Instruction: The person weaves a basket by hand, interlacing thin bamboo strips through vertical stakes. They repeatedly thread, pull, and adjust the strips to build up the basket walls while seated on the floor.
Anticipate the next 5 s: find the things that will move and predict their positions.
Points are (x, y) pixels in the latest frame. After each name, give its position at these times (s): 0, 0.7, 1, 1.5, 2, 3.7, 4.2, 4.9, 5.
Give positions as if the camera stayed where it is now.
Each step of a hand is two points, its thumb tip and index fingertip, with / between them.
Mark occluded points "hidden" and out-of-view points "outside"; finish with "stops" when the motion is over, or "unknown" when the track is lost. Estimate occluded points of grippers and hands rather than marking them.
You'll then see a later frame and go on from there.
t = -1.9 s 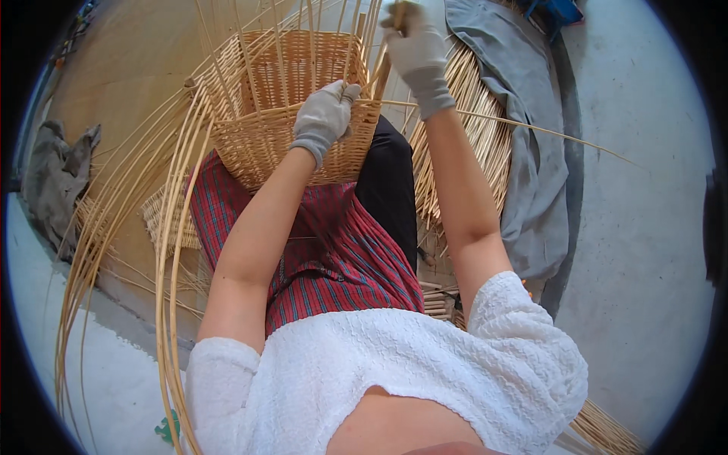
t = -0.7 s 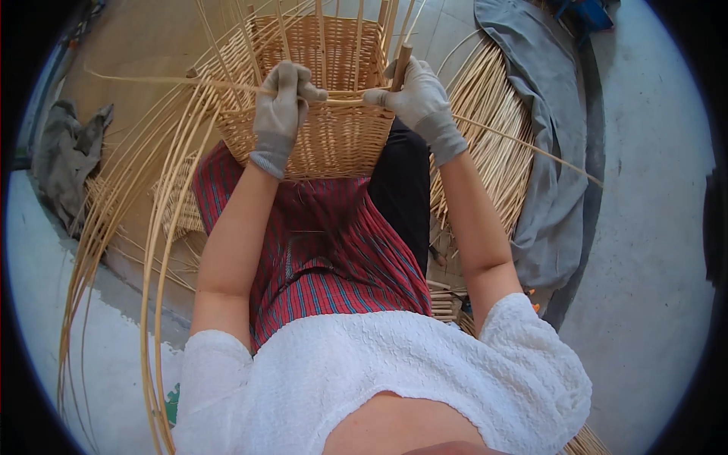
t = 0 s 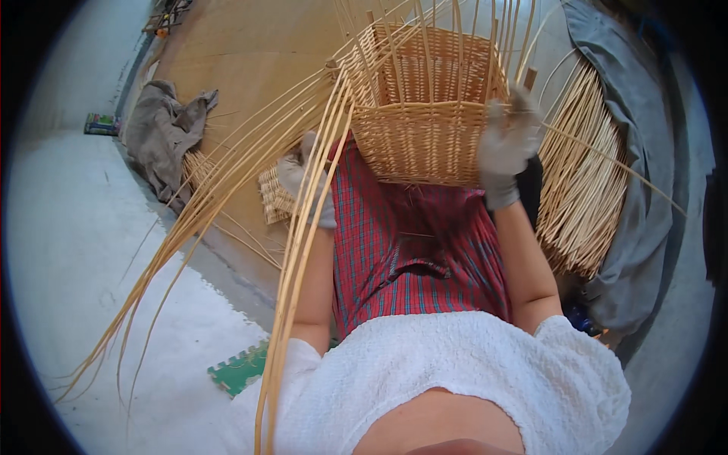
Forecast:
woven bamboo basket: (421, 105) (430, 100) (423, 97) (423, 100) (428, 102) (432, 96) (424, 102) (437, 103) (437, 103)
thin bamboo strip: hidden (497, 54) (530, 103) (373, 37) (500, 39) (636, 117) (621, 157) (609, 146) (609, 146)
thin bamboo strip: hidden hidden hidden hidden hidden hidden hidden (307, 232) (308, 253)
left hand: (313, 140)/(321, 138) (286, 162)/(285, 138) (369, 113)/(357, 104) (380, 103)/(364, 94) (375, 100)/(372, 98) (462, 91)/(456, 85) (474, 90)/(466, 96) (320, 126)/(318, 109) (329, 136)/(317, 110)
right hand: (485, 103)/(500, 93) (459, 107)/(451, 108) (470, 104)/(467, 93) (405, 56)/(400, 41) (458, 79)/(464, 53) (544, 106)/(547, 104) (550, 114)/(547, 99) (302, 227)/(272, 213) (324, 240)/(300, 230)

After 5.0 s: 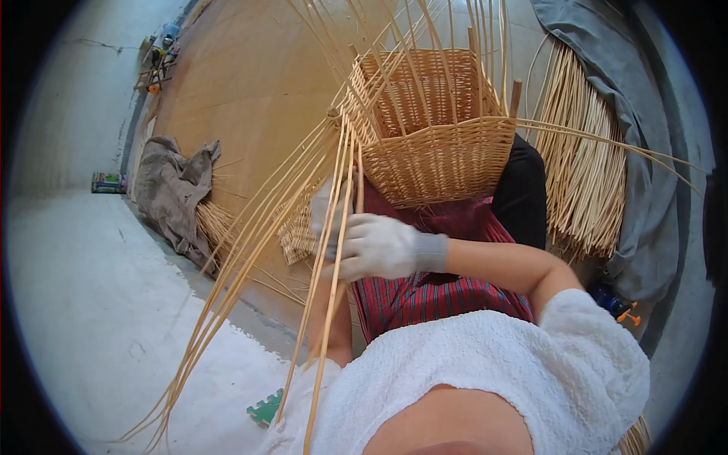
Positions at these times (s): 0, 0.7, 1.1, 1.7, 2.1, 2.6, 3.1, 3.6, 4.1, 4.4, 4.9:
woven bamboo basket: (430, 127) (421, 132) (427, 128) (424, 125) (424, 127) (427, 129) (428, 138) (437, 142) (419, 127) (425, 124) (433, 131)
thin bamboo strip: (339, 290) (551, 82) (447, 50) (577, 110) (575, 114) (508, 25) (589, 79) (594, 85) stops
thin bamboo strip: hidden hidden hidden hidden hidden hidden hidden (363, 311) (491, 113) (553, 152) (356, 44)
left hand: (337, 177)/(322, 154) (389, 138)/(381, 127) (396, 128)/(393, 132) (434, 119)/(429, 113) (442, 119)/(437, 124) (490, 113)/(487, 124) (345, 170)/(346, 165) (350, 188)/(348, 173) (355, 169)/(343, 157) (389, 143)/(370, 133) (372, 132)/(371, 131)
right hand: (348, 273)/(325, 267) (458, 114)/(456, 106) (455, 102)/(446, 85) (493, 115)/(499, 105) (511, 119)/(513, 98) (518, 72)/(529, 35) (496, 133)/(496, 114) (375, 294)/(383, 280) (478, 113)/(464, 104) (473, 118)/(469, 109) (382, 59)/(360, 33)

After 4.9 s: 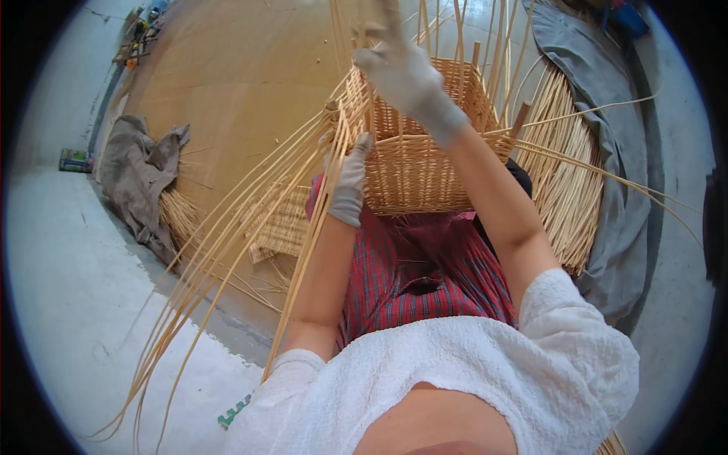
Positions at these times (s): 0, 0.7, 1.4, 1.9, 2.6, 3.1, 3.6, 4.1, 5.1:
thin bamboo strip: (381, 34) (459, 41) (553, 96) (594, 182) hidden hidden hidden hidden hidden
thin bamboo strip: hidden hidden hidden hidden (346, 40) (344, 25) (386, 55) (536, 152) (512, 135)
left hand: (364, 132)/(360, 131) (416, 127)/(414, 135) (452, 132)/(451, 120) (447, 151)/(439, 132) (358, 171)/(340, 158) (356, 172)/(342, 165) (354, 168)/(338, 166) (380, 157)/(371, 119) (394, 119)/(384, 124)
right hand: (394, 56)/(377, 24) (457, 98)/(458, 79) (514, 106)/(519, 90) (463, 168)/(458, 149) (344, 74)/(402, 74) (347, 76)/(348, 74) (402, 104)/(382, 112) (466, 140)/(463, 137) (489, 140)/(489, 133)

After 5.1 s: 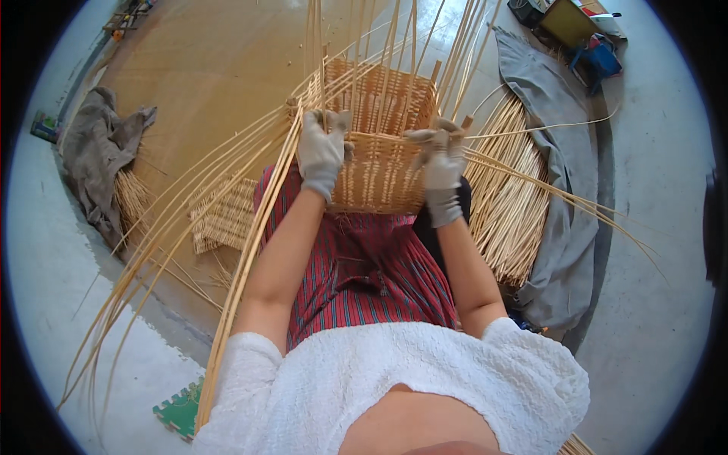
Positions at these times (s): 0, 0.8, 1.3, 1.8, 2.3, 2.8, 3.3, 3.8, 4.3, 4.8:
woven bamboo basket: (375, 136) (365, 139) (362, 133) (360, 139) (365, 135) (368, 136) (371, 137) stops
thin bamboo strip: (455, 136) (560, 131) (454, 37) (555, 136) (317, 135) hidden hidden hidden hidden hidden
thin bamboo strip: hidden hidden hidden hidden hidden hidden (260, 304) (463, 139) (450, 196) (351, 28)
left hand: (347, 116)/(337, 119) (396, 111)/(381, 108) (430, 132)/(422, 133) (429, 169)/(447, 128) (386, 117)/(388, 114) (339, 160)/(336, 152) (284, 172)/(275, 150) (307, 157)/(288, 142) (331, 135)/(314, 120) (320, 126)/(308, 118)
right hand: (432, 139)/(433, 134) (465, 146)/(452, 137) (475, 86)/(479, 72) (520, 147)/(526, 132) (434, 142)/(450, 131) (448, 120)/(465, 114) (275, 292)/(281, 271) (417, 131)/(403, 129) (392, 145)/(388, 136) (341, 53)/(365, 17)

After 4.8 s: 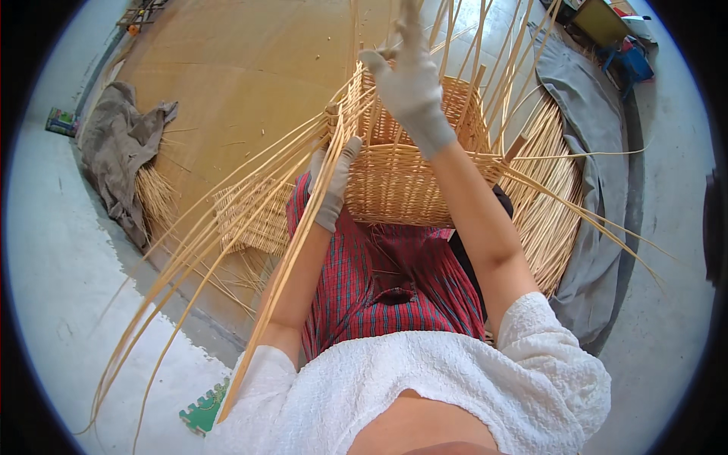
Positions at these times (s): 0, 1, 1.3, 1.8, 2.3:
thin bamboo strip: (398, 34) (499, 162) (577, 125) (538, 107) (574, 209)
left hand: (358, 138)/(345, 128) (412, 144)/(400, 146) (407, 121)/(393, 111) (459, 140)/(446, 148) (338, 160)/(329, 156)
right hand: (384, 60)/(410, 19) (485, 148)/(480, 130) (488, 158)/(486, 151) (509, 105)/(526, 82) (460, 170)/(479, 141)

